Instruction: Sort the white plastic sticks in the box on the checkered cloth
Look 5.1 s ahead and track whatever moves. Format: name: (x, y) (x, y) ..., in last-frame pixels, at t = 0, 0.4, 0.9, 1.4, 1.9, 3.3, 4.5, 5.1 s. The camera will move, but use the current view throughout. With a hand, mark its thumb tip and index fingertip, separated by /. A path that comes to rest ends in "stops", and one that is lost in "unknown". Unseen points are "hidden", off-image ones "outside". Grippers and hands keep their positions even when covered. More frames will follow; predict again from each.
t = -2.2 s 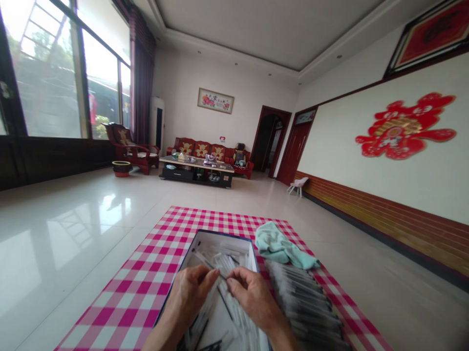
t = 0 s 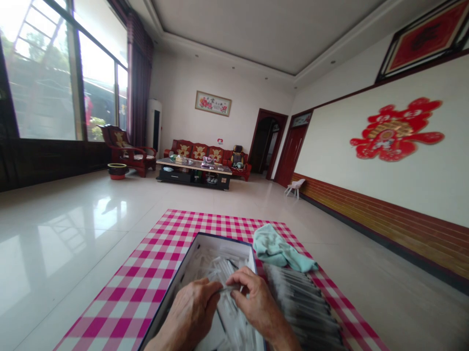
translucent white pen barrel: (228, 288) (226, 286) (226, 277) (226, 276) (226, 274) hidden hidden hidden
left hand: (214, 292)/(223, 296) (220, 289)/(224, 301) (226, 284)/(225, 304) (229, 282)/(224, 308) (222, 284)/(230, 263) (215, 277)/(216, 266) (208, 270)/(212, 262) (210, 263)/(215, 268)
right hand: (237, 294)/(226, 287) (231, 285)/(225, 279) (234, 270)/(227, 266) (233, 266)/(224, 263) (233, 266)/(222, 262) unknown

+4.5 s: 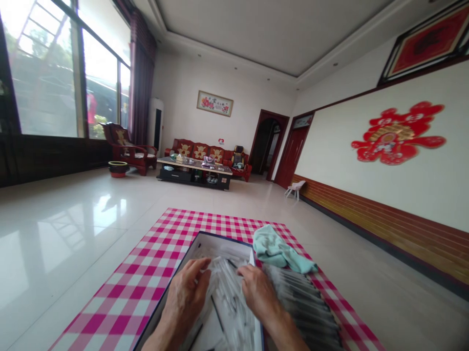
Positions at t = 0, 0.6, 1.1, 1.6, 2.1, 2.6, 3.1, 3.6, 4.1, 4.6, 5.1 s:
translucent white pen barrel: hidden (201, 263) (186, 279) (184, 284) (192, 264) (217, 280) (222, 285) (223, 278) (209, 273) (185, 285) (187, 286)
left hand: (208, 269)/(212, 262) (210, 262)/(215, 268) (194, 255)/(194, 251) (193, 254)/(192, 250) (200, 254)/(200, 248) (225, 282)/(229, 275) (226, 287)/(231, 278) (229, 283)/(232, 273) (213, 266)/(216, 260) (196, 254)/(197, 250) (199, 256)/(201, 252)
right hand: (248, 279)/(236, 277) (237, 275)/(236, 273) (224, 309)/(219, 313) (226, 307)/(220, 303) (251, 260)/(247, 256) (261, 257)/(254, 253) (253, 260)/(244, 259) (231, 271)/(225, 267) (238, 282)/(231, 277) (214, 340)/(201, 344) outside

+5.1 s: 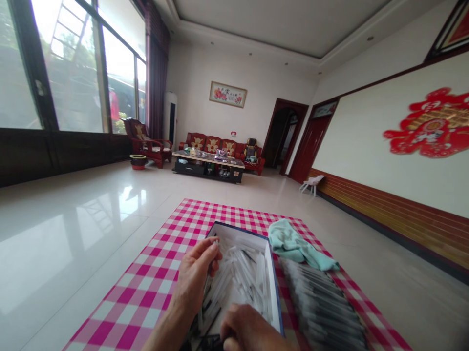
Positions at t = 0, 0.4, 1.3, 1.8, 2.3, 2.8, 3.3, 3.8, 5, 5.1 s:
translucent white pen barrel: (208, 271) (233, 265) (240, 270) (238, 270) (241, 273) (243, 275) (244, 276) (244, 277) (242, 258) (239, 255)
left hand: (219, 244)/(220, 241) (243, 263)/(243, 263) (247, 272)/(250, 271) (245, 271)/(249, 272) (242, 276)/(243, 279) (241, 278)/(244, 283) (242, 279)/(246, 283) (241, 280)/(245, 284) (237, 260)/(233, 267) (236, 256)/(233, 276)
right hand: (235, 339)/(227, 334) (255, 257)/(250, 252) (250, 262)/(246, 260) (247, 265)/(243, 263) (250, 268)/(247, 273) (253, 267)/(252, 274) (254, 266)/(252, 277) (254, 265)/(253, 280) (269, 253)/(266, 277) (271, 253)/(267, 276)

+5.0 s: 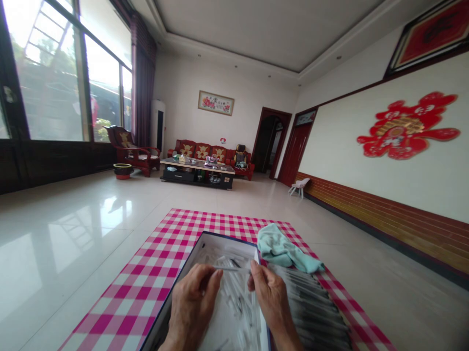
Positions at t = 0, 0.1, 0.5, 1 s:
translucent white pen barrel: (227, 269) (224, 266) (207, 268) (185, 271)
left hand: (221, 272)/(218, 280) (220, 268)/(218, 289) (211, 259)/(210, 258) (190, 251)/(191, 247)
right hand: (253, 262)/(252, 286) (256, 261)/(253, 286) (241, 263)/(237, 299) (213, 323)/(206, 333)

